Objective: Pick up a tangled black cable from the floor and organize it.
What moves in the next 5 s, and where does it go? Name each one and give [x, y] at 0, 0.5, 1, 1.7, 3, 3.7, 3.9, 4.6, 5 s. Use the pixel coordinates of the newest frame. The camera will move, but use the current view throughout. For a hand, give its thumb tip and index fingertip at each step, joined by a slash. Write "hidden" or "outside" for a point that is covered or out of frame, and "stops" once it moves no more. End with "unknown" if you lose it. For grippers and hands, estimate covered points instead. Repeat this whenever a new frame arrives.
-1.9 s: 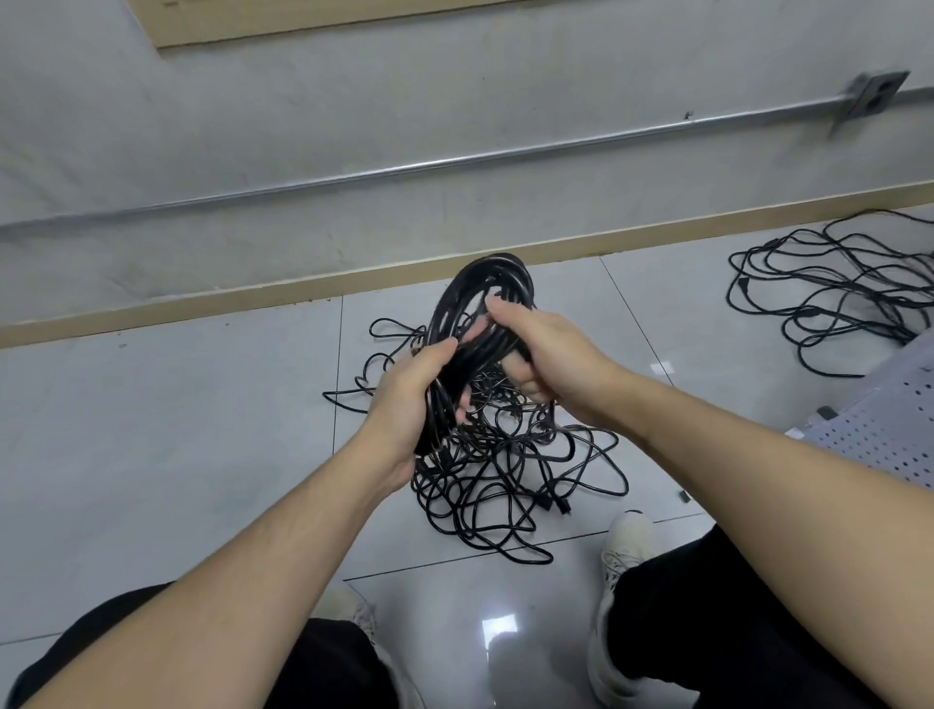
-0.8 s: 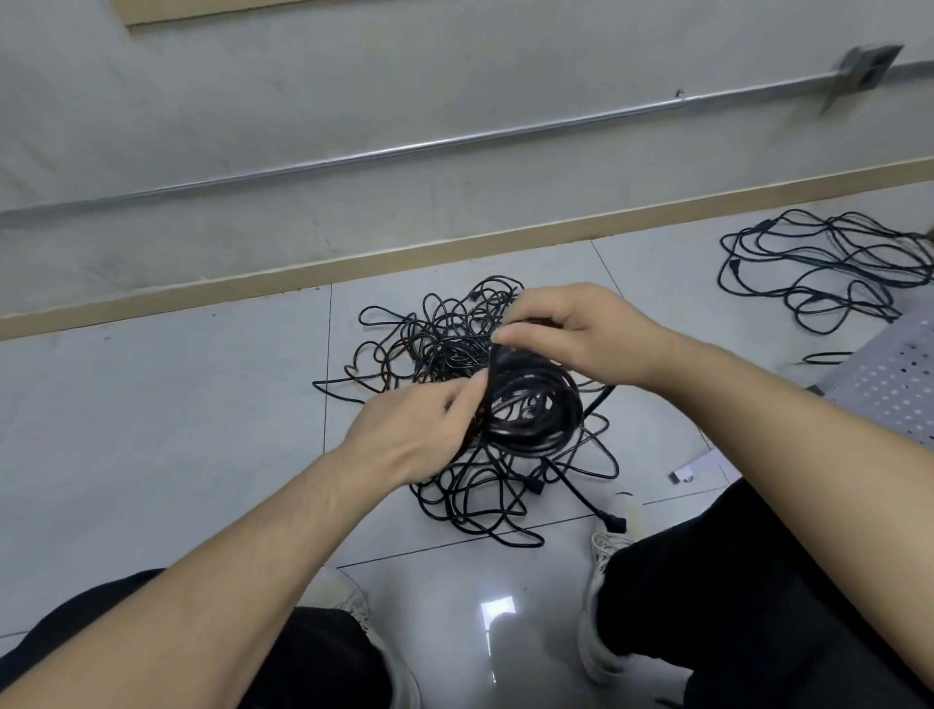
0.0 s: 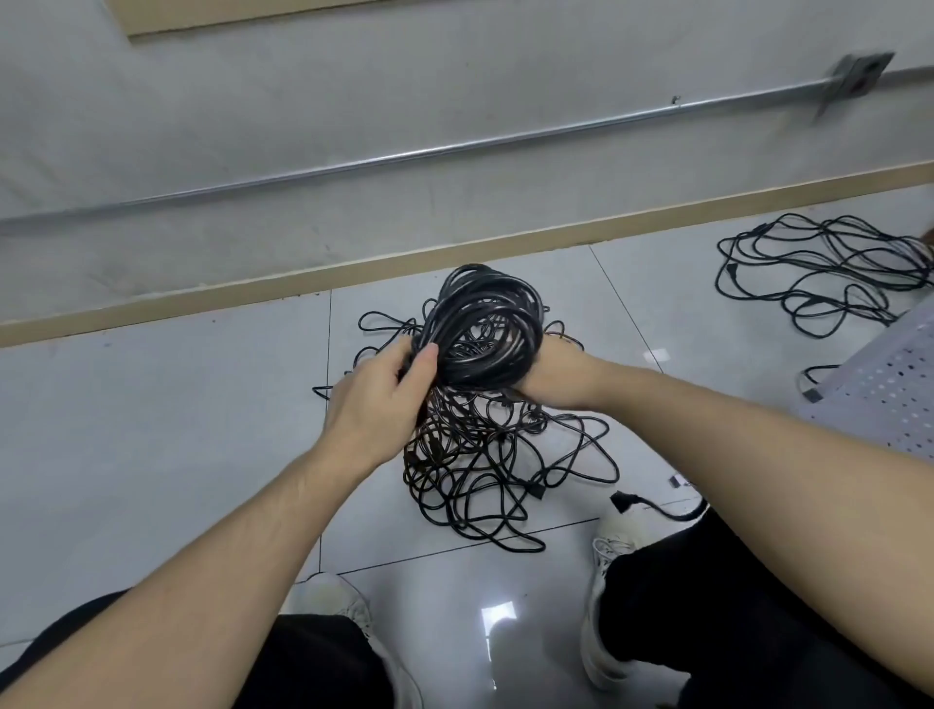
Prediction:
coiled black power cable: [474, 336] [453, 379] [543, 444] [442, 347] [496, 361] [414, 331] [415, 331] [538, 409] [517, 395]
left hand: [432, 341]/[427, 368] [423, 368]/[421, 372] [511, 428]/[514, 412] [390, 340]/[408, 338] [440, 360]/[441, 375] [374, 339]/[399, 334] [376, 346]/[400, 354] [502, 386]/[487, 409] [503, 388]/[476, 391]
right hand: [488, 373]/[487, 384] [473, 394]/[477, 392] [502, 362]/[520, 347] [480, 392]/[490, 399] [523, 345]/[526, 367] [505, 353]/[489, 353] [492, 349]/[477, 323] [479, 351]/[493, 344] [462, 344]/[470, 341]

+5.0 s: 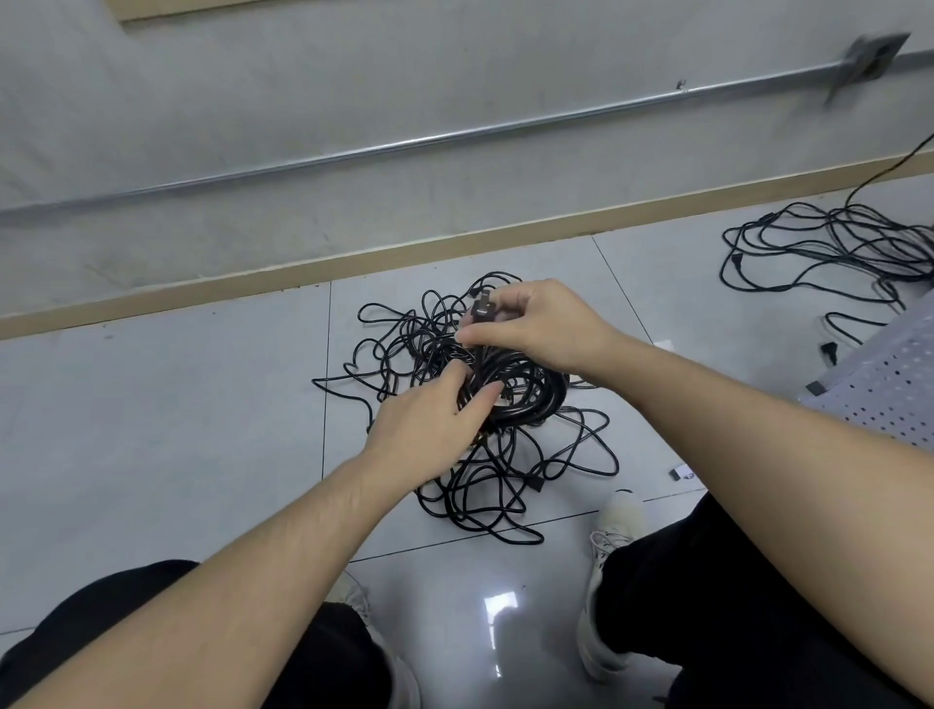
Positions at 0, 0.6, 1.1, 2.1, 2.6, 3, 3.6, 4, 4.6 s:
coiled black power cable: [511, 387] [482, 362] [434, 330] [458, 318] [462, 322] [454, 330] [456, 331] [454, 341] [513, 338]
left hand: [497, 380]/[470, 383] [501, 354]/[491, 377] [447, 333]/[425, 352] [476, 339]/[438, 338] [466, 350]/[450, 343] [450, 345]/[451, 342] [456, 339]/[454, 345] [451, 353]/[464, 340] [538, 370]/[513, 346]
right hand: [454, 335]/[463, 332] [462, 281]/[478, 260] [471, 279]/[447, 270] [464, 321]/[495, 354] [458, 320]/[470, 312] [459, 318]/[462, 305] [459, 328]/[466, 298] [450, 324]/[462, 312] [537, 289]/[560, 282]

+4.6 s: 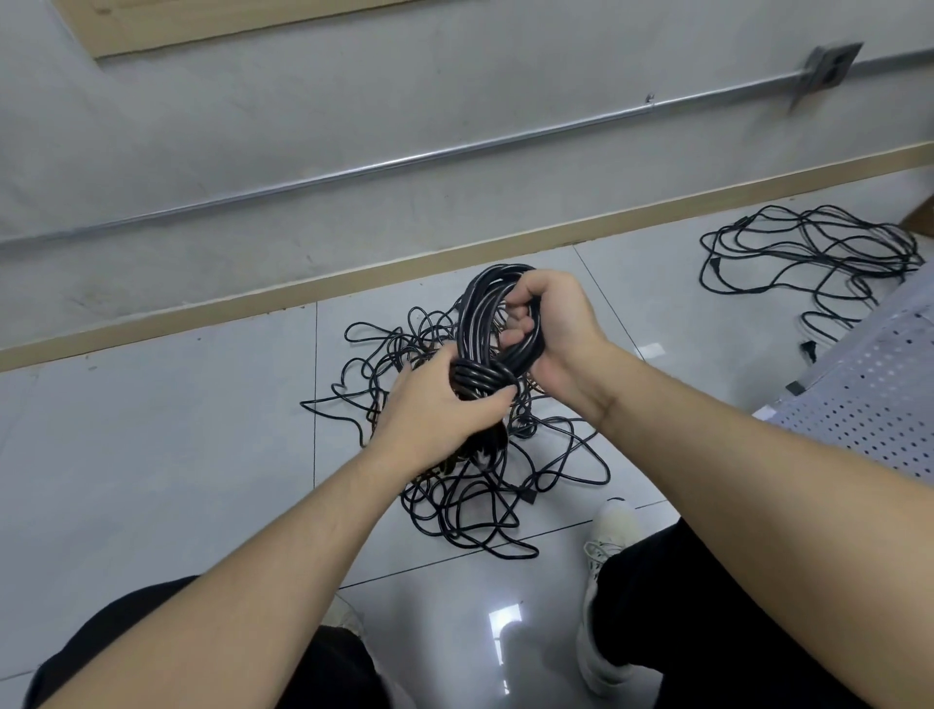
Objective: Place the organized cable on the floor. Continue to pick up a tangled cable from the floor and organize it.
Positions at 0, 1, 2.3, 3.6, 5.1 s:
coiled black power cable: [489, 358] [625, 371] [654, 499] [640, 493] [640, 493]
loose tangled black power cable: hidden hidden [593, 445] [517, 472] [377, 350]
left hand: [515, 389]/[491, 365] [670, 368]/[642, 370] [602, 458]/[599, 451] [517, 476]/[515, 469] [372, 372]/[382, 404]
right hand: [511, 309]/[532, 301] [647, 321]/[649, 325] [652, 453]/[646, 445] [526, 477]/[541, 478] [395, 308]/[355, 366]

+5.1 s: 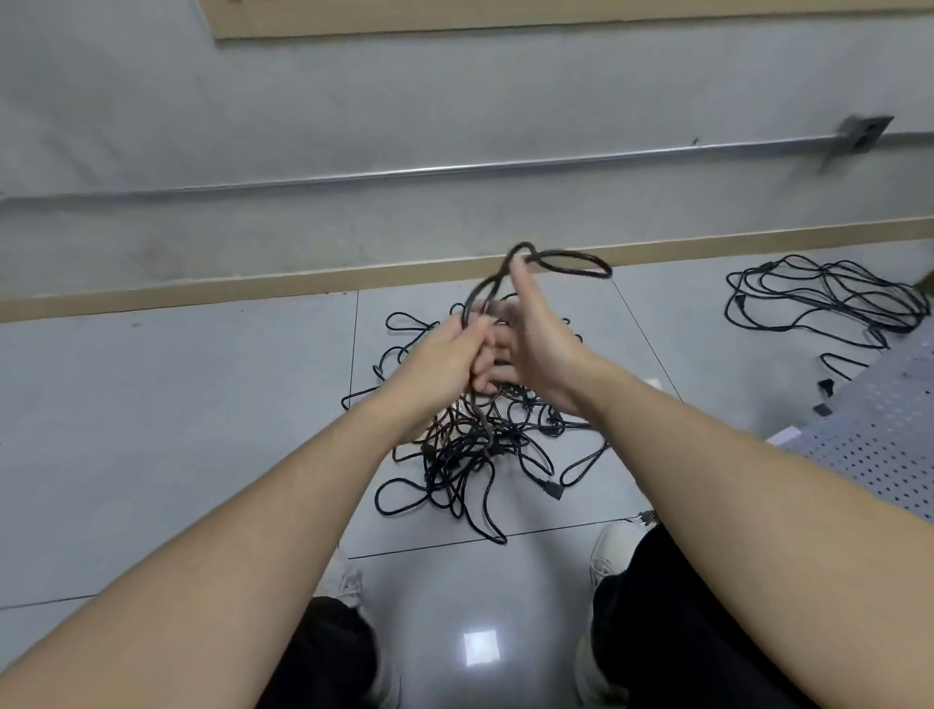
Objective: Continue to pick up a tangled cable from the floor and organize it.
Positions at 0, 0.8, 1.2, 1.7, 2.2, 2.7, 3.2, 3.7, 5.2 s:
loose tangled black power cable: [489, 300] [444, 310] [461, 319] [447, 310] [422, 319] [335, 360] [386, 337] [364, 336] [424, 339]
left hand: [481, 319]/[490, 345] [477, 338]/[492, 357] [460, 304]/[469, 331] [438, 264]/[458, 288] [395, 262]/[422, 282] [269, 313]/[282, 347] [373, 309]/[375, 348] [287, 287]/[265, 331] [427, 317]/[401, 369]
right hand: [512, 264]/[461, 315] [476, 267]/[470, 293] [495, 294]/[454, 307] [450, 331]/[463, 363] [425, 409]/[438, 407] [393, 371]/[412, 387] [378, 343]/[409, 368] [405, 396]/[421, 411] [404, 351]/[409, 364]

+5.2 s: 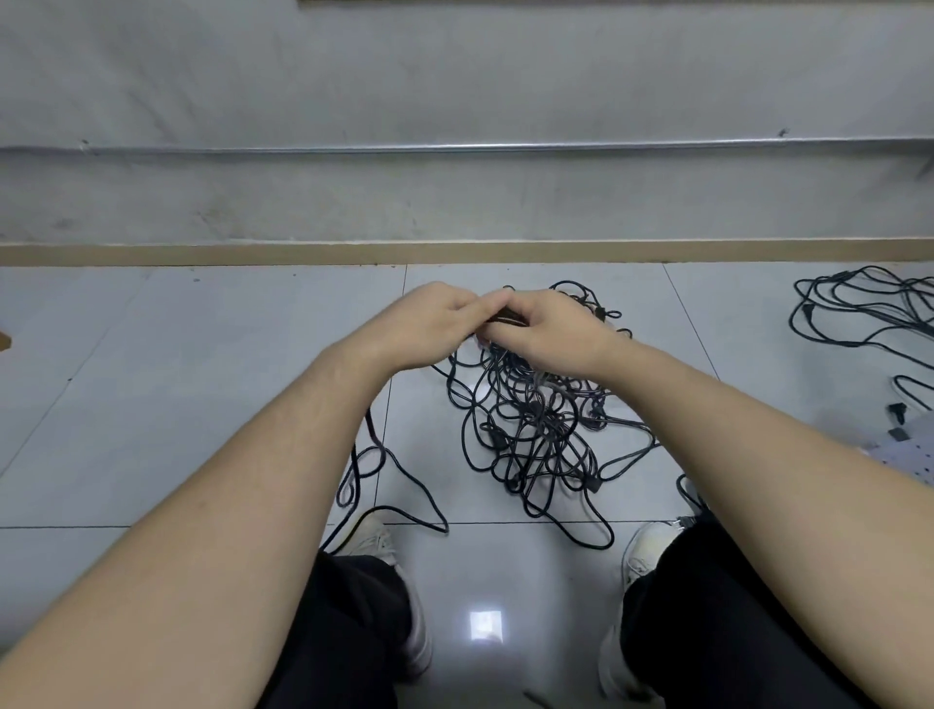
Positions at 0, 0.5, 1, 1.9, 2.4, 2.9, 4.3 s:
loose tangled black power cable: [499, 314] [462, 303] [491, 310] [448, 255] [460, 301] [469, 315] [491, 324]
left hand: [506, 292]/[472, 343] [419, 255]/[395, 293] [506, 357]/[487, 344] [404, 233]/[416, 219] [428, 227]/[394, 268] [451, 281]/[460, 319] [493, 285]/[458, 340]
right hand: [477, 325]/[480, 338] [509, 354]/[539, 381] [513, 320]/[530, 305] [480, 281]/[514, 310] [482, 370]/[511, 383] [487, 307]/[506, 330] [467, 347]/[492, 354]

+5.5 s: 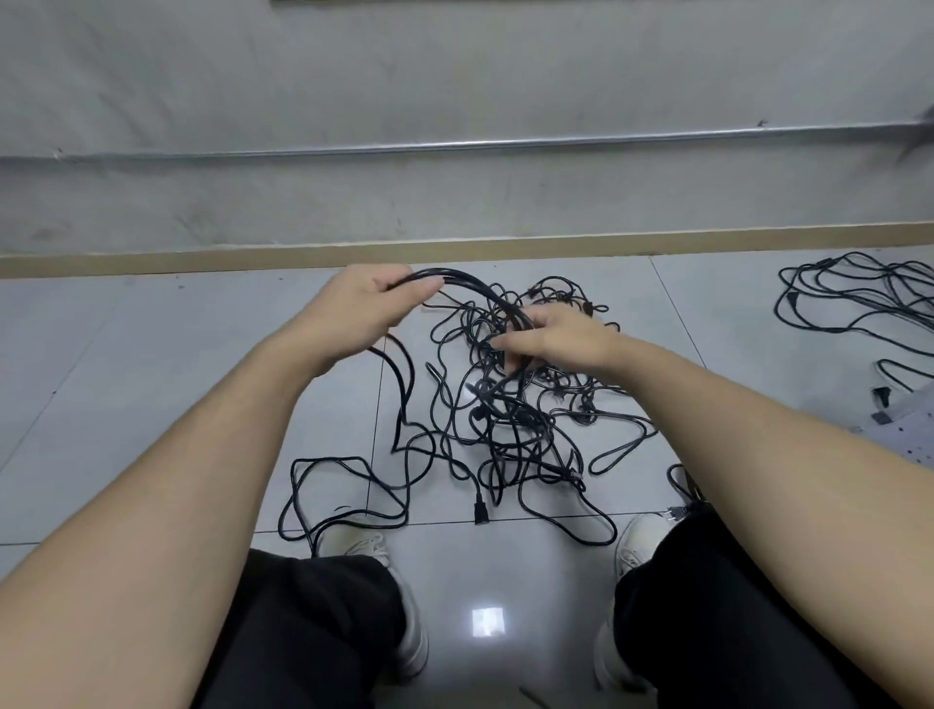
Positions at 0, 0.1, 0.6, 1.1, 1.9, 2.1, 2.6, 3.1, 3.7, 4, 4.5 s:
loose tangled black power cable: [467, 285] [463, 290] [441, 300] [466, 295] [422, 299] [422, 296] [411, 347] [348, 366] [386, 317] [406, 313] [534, 280]
left hand: [438, 280]/[396, 307] [430, 278]/[387, 310] [404, 333]/[384, 338] [444, 269]/[412, 305] [346, 272]/[334, 295] [372, 301]/[387, 302] [381, 313]/[382, 329] [260, 380]/[266, 380] [361, 288]/[334, 336] [343, 280]/[358, 317] [491, 300]/[484, 334]
right hand: [493, 341]/[510, 357] [493, 357]/[508, 369] [504, 308]/[524, 314] [457, 378]/[461, 346] [458, 336]/[485, 363] [453, 303]/[475, 333] [436, 377]/[472, 410] [425, 346]/[424, 368] [397, 336]/[418, 369] [472, 355]/[513, 364] [574, 252]/[580, 292]

